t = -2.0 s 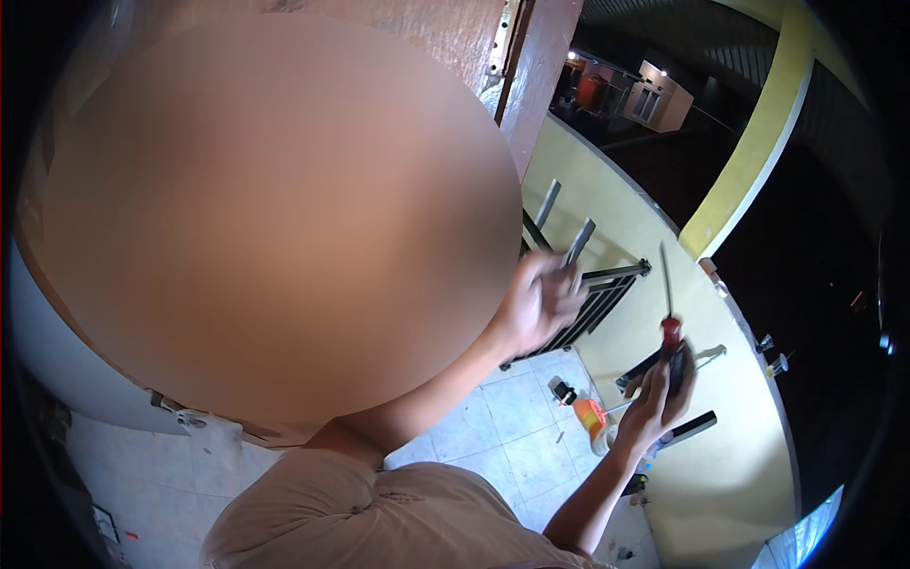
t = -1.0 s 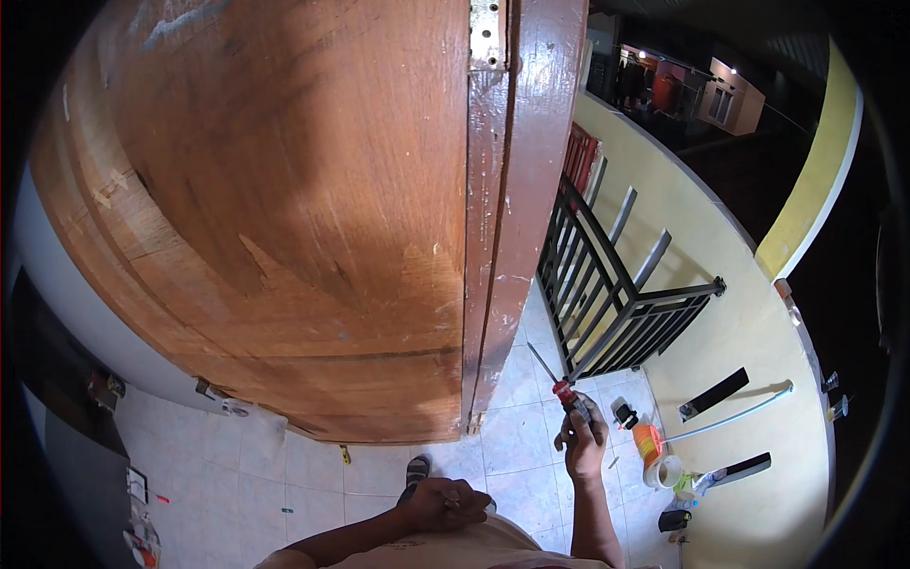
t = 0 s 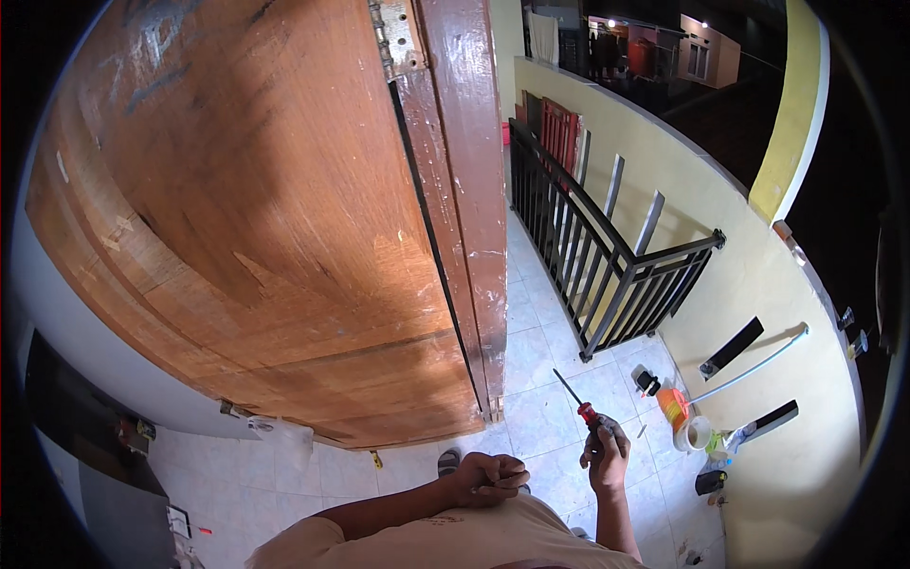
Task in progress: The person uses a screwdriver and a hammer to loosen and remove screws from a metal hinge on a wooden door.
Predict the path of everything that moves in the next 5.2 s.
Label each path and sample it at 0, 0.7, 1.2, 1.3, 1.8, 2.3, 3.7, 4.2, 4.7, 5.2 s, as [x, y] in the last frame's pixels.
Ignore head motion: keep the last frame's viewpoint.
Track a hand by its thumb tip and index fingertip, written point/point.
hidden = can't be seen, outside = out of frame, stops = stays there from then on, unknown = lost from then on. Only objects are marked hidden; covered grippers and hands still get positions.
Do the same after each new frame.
red and black screwdriver: [587, 413] [557, 408] [533, 115] [507, 74] [477, 65] [480, 59] [432, 30] [450, 32] [456, 60] [432, 37]
left hand: [494, 476]/[498, 475] [490, 421]/[490, 441] [457, 77]/[511, 75] [442, 50]/[494, 47] [418, 53]/[452, 40] [419, 49]/[437, 56] [413, 26]/[432, 72] [422, 43]/[446, 24] [416, 40]/[432, 76] [415, 43]/[438, 28]
right hand: [602, 430]/[595, 420] [562, 410]/[557, 414] [533, 166]/[544, 127] [504, 126]/[526, 77] [476, 110]/[508, 62] [490, 110]/[518, 69] outside/[440, 48] [463, 65]/[464, 19] [402, 39]/[474, 89] [412, 36]/[461, 72]

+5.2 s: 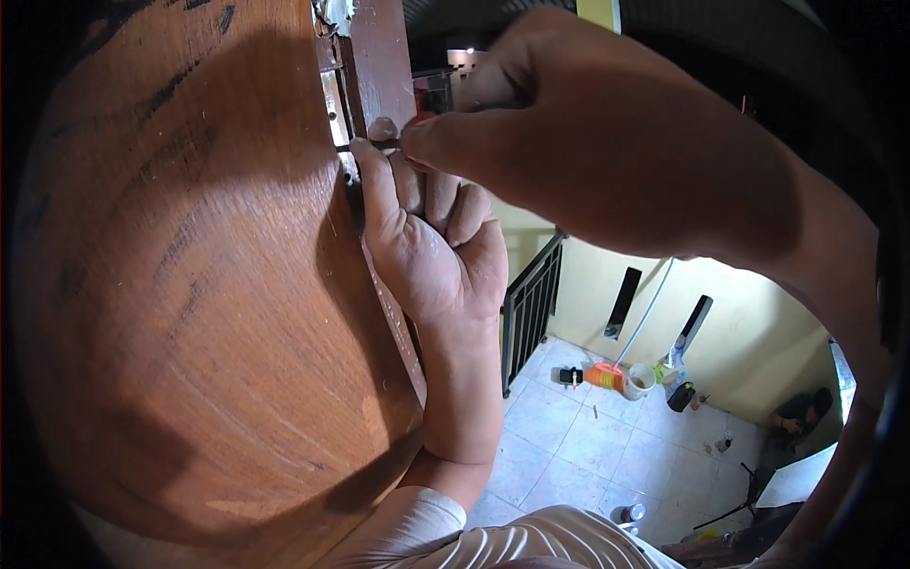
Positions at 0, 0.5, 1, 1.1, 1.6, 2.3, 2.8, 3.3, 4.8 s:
red and black screwdriver: [415, 139] [429, 141] [420, 146] [454, 138] [498, 343] [519, 462] [469, 542] [497, 499] outside
left hand: [353, 150]/[393, 126] [357, 151]/[400, 117] [356, 155]/[394, 158] [359, 153]/[397, 159] [363, 127]/[391, 158] [477, 447]/[497, 452] [437, 529]/[457, 533] [464, 508]/[466, 507] outside
right hand: [443, 139]/[492, 181] [458, 145]/[498, 156] [458, 170]/[499, 150] [455, 173]/[496, 147] [485, 169]/[484, 133] [591, 455]/[559, 434] [501, 557]/[484, 560] [510, 517]/[514, 512] outside

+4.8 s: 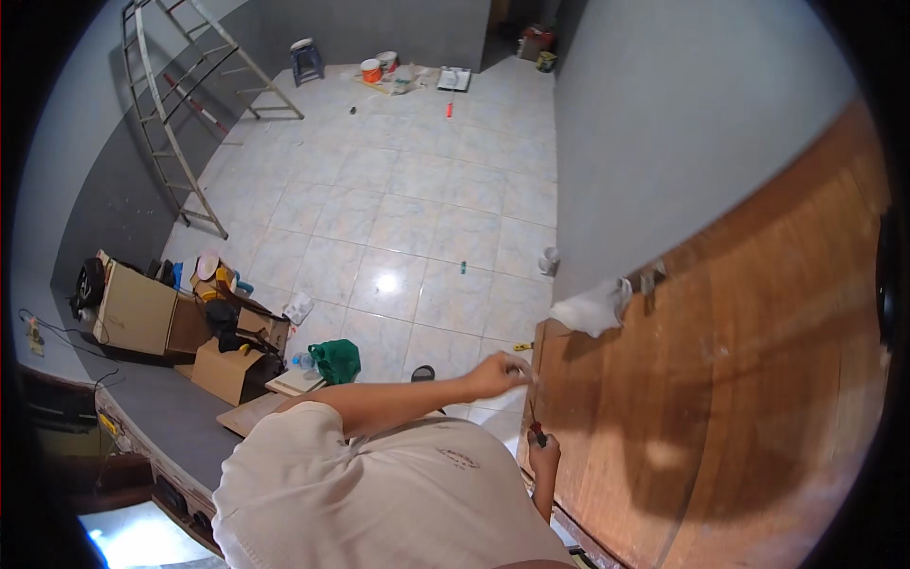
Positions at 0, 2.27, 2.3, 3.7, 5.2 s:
red and black screwdriver: [536, 428] [303, 85] [293, 94] [240, 152] [249, 153]
left hand: [531, 383]/[534, 379] [200, 196]/[200, 197] [198, 203]/[198, 203] [110, 308]/[101, 309] [108, 314]/[102, 319]
right hand: [529, 436]/[535, 443] [302, 88]/[310, 87] [295, 92]/[303, 90] [240, 153]/[247, 146] [249, 154]/[257, 147]

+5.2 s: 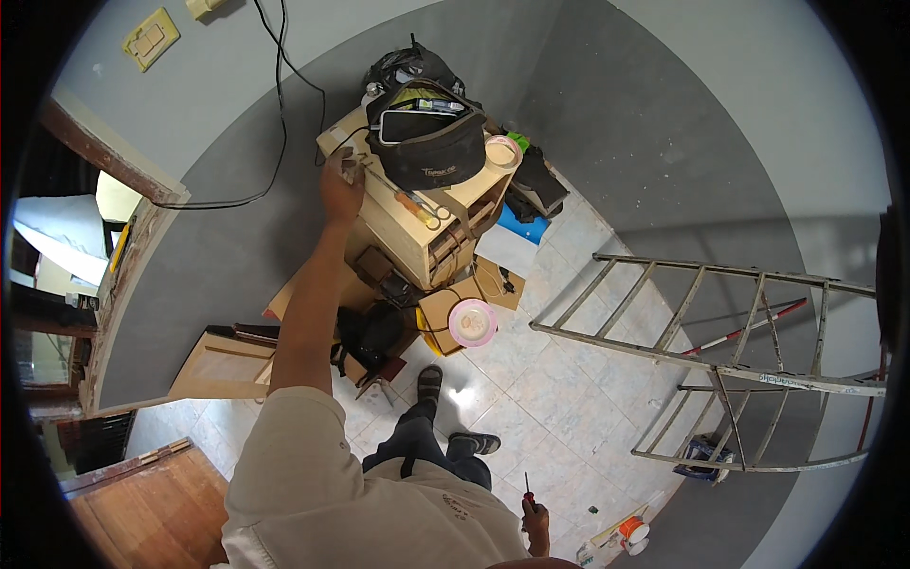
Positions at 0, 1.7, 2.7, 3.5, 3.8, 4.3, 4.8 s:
red and black screwdriver: [529, 498] outside outside hidden hidden hidden outside
left hand: [358, 168]/[351, 151] outside outside outside outside outside outside
right hand: [523, 500]/[525, 512] outside outside outside outside outside outside

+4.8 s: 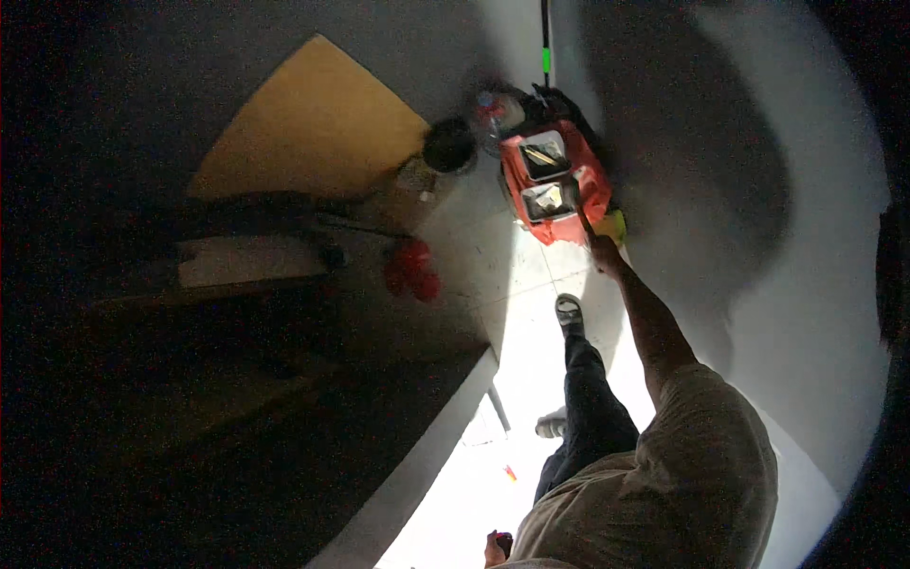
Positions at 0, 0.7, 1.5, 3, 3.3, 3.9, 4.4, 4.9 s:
red and black screwdriver: [505, 542] [581, 559] outside outside outside hidden hidden hidden
black rubber mallet with wooden handle: [584, 220] [519, 443] outside outside outside outside stops
left hand: [500, 527]/[506, 528] [574, 557]/[572, 553] outside outside outside unknown
right hand: [585, 240]/[587, 253] [536, 462]/[532, 447] outside outside outside outside stops

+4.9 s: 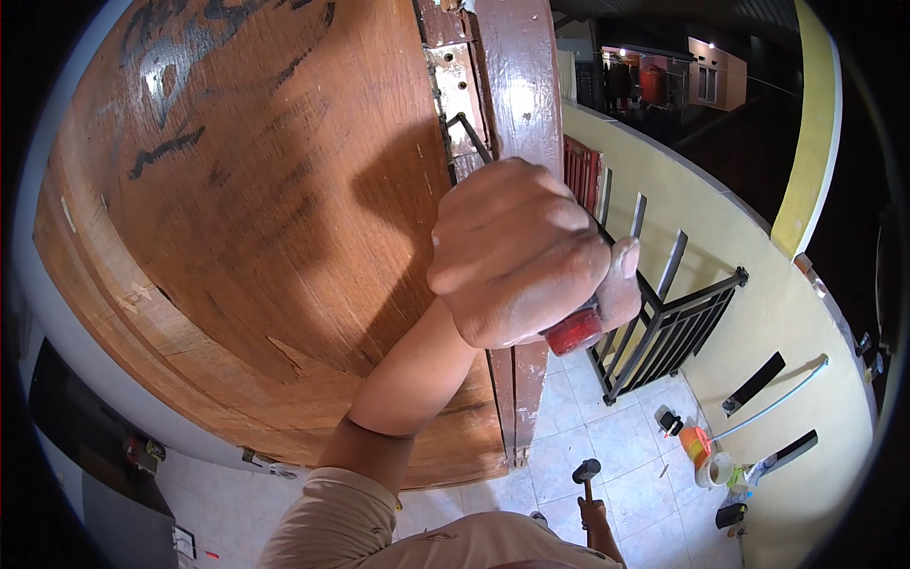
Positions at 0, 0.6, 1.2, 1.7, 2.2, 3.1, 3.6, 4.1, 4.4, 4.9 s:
red and black screwdriver: [535, 259] [589, 177] [548, 199] [579, 216] [549, 175] [570, 173] [576, 157] [570, 162] [583, 155] [587, 152]
black rubber mallet with wooden handle: [589, 491] [586, 478] [578, 492] [665, 416] [688, 382] [682, 401] hidden [695, 401] [767, 426] [731, 429]
left hand: [622, 232]/[600, 250] [705, 160]/[606, 119] [643, 142]/[571, 140] [644, 128]/[605, 175] [598, 99]/[550, 135] [605, 101]/[561, 135] [610, 93]/[562, 125] [615, 96]/[567, 136] [633, 124]/[578, 143] [644, 127]/[577, 119]
right hand: [578, 499]/[581, 513] [579, 485]/[582, 504] [572, 498]/[576, 514] [650, 444]/[631, 452] [628, 460]/[606, 423] [626, 470]/[592, 447] outside/[688, 525] [646, 484]/[620, 457] [733, 525]/[675, 483] [664, 486]/[633, 461]

